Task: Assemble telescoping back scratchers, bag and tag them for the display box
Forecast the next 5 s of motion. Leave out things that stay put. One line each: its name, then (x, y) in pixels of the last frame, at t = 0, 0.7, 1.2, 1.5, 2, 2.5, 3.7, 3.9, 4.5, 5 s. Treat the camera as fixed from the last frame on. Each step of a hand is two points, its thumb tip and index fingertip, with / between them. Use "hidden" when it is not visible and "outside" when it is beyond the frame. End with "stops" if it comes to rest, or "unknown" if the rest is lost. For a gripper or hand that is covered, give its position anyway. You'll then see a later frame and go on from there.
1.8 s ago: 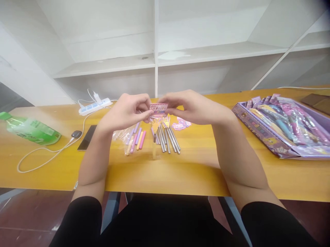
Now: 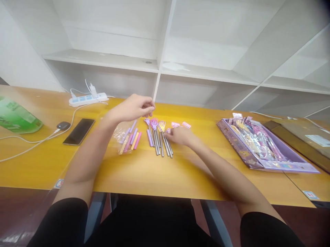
telescoping metal rod with yellow claw: (167, 139) (168, 140) (169, 134) (207, 88) (310, 60) (288, 69) (244, 69) (228, 74) (224, 83) (208, 89)
yellow handle grip: (135, 141) (135, 141) (133, 137) (147, 116) (164, 91) (151, 97) (135, 92) (134, 91) (142, 94) (154, 96)
left hand: (154, 111)/(152, 114) (140, 146)/(136, 136) (139, 135)/(137, 132) (152, 112)/(152, 105) (162, 98)/(162, 90) (160, 100)/(161, 93) (145, 95)/(147, 90) (144, 94)/(145, 91) (139, 69)/(146, 83) (151, 81)/(156, 91)
right hand: (167, 131)/(175, 135) (164, 135)/(170, 139) (164, 128)/(170, 134) (196, 83)/(193, 96) (280, 56)/(242, 75) (265, 59)/(217, 82) (232, 84)/(250, 59) (227, 84)/(227, 78) (212, 87)/(208, 89) (192, 93)/(189, 96)

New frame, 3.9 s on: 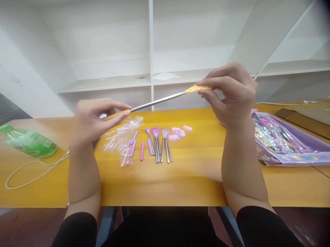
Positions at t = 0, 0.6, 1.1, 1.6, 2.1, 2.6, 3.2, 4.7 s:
telescoping metal rod with yellow claw: (173, 96) (169, 104) (163, 108) (159, 110) (159, 111) (157, 112) (155, 113) (163, 97)
yellow handle grip: (118, 115) (121, 117) (128, 118) (128, 119) (129, 119) (130, 120) (132, 120) (114, 101)
left hand: (129, 114)/(129, 111) (117, 99)/(127, 106) (127, 106)/(136, 110) (123, 106)/(134, 112) (126, 107)/(136, 112) (126, 107)/(137, 112) (142, 122)/(142, 112) (129, 101)/(128, 102)
right hand: (198, 92)/(196, 88) (186, 97)/(183, 99) (172, 104)/(171, 106) (168, 107)/(168, 109) (167, 107)/(167, 109) (166, 108)/(165, 111) (164, 110)/(163, 109) (181, 96)/(182, 97)

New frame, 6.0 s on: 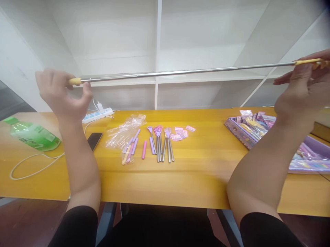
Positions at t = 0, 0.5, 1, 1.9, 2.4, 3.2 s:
telescoping metal rod with yellow claw: (201, 71) (198, 75) (199, 76) (158, 106) (156, 107) (160, 96)
yellow handle grip: (74, 82) (78, 86) (94, 87) (135, 104) (135, 104) hidden
left hand: (86, 88)/(74, 88) (85, 94)/(74, 92) (101, 95)/(88, 95) (140, 109)/(135, 110) (137, 109)/(135, 111) (121, 100)/(119, 101)

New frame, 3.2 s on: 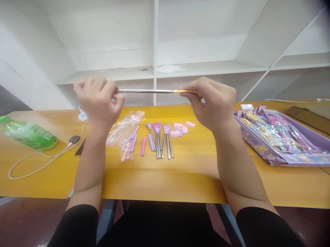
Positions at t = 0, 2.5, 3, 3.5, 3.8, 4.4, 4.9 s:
telescoping metal rod with yellow claw: (157, 91) (193, 63) (204, 63) (193, 69) (161, 98) (157, 102) (154, 105)
yellow handle grip: hidden (54, 78) (83, 87) (111, 95) (129, 101) (123, 99) (119, 100)
left hand: (116, 96)/(114, 97) (67, 90)/(63, 84) (75, 81)/(75, 73) (110, 82)/(110, 77) (151, 100)/(152, 94) (139, 106)/(142, 103) (137, 108)/(138, 108)

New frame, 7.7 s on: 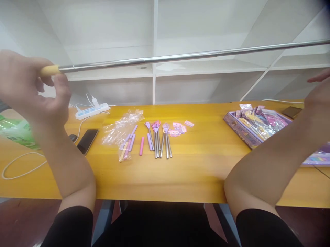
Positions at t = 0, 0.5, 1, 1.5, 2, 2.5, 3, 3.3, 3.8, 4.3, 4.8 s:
telescoping metal rod with yellow claw: hidden hidden (197, 64) (160, 96) (180, 91) (193, 92) (187, 87) (175, 92) (153, 123) (172, 109) (176, 106)
yellow handle grip: hidden hidden (98, 79) (135, 96) (150, 106) (186, 124) (200, 131) (194, 135) (183, 142) (185, 137) (190, 136)
clear plastic sleeve bag: hidden hidden hidden hidden hidden (120, 138) (120, 141) (112, 137) (104, 98) (97, 74) (70, 74)

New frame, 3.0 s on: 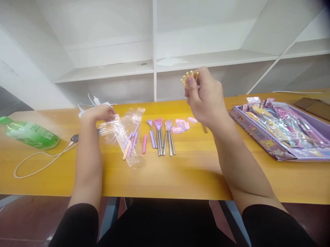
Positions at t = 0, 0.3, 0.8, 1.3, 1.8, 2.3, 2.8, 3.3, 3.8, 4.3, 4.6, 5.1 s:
telescoping metal rod with yellow claw: (190, 81) (177, 88) (155, 121) (174, 105) (178, 102) (178, 100) (187, 93) (169, 101) (166, 105) (166, 107) (167, 105) (169, 103)
yellow handle grip: (204, 128) (198, 132) (187, 139) (188, 134) (194, 132) (186, 135) (201, 133) hidden hidden hidden hidden hidden
clear plastic sleeve bag: (123, 139) (114, 136) (105, 97) (95, 72) (68, 73) (96, 99) (82, 100) (80, 103) (82, 96) (84, 92) (85, 82) (92, 79)
left hand: (116, 120)/(115, 119) (109, 107)/(107, 111) (86, 71)/(85, 80) (135, 122)/(140, 85) (145, 118)/(143, 93) (155, 128)/(156, 99) (150, 116)/(142, 93) (152, 117)/(144, 93) (158, 120)/(153, 98) (164, 120)/(160, 100) (158, 113)/(160, 93) (158, 111)/(161, 95)
right hand: (186, 77)/(191, 87) (174, 88)/(178, 96) (145, 136)/(146, 131) (154, 121)/(160, 122) (158, 113)/(162, 113) (152, 115)/(165, 115) (177, 96)/(174, 106) (166, 107)/(177, 107) (164, 111)/(173, 110) (164, 113)/(172, 113) (167, 110)/(173, 110) (169, 110)/(177, 108)

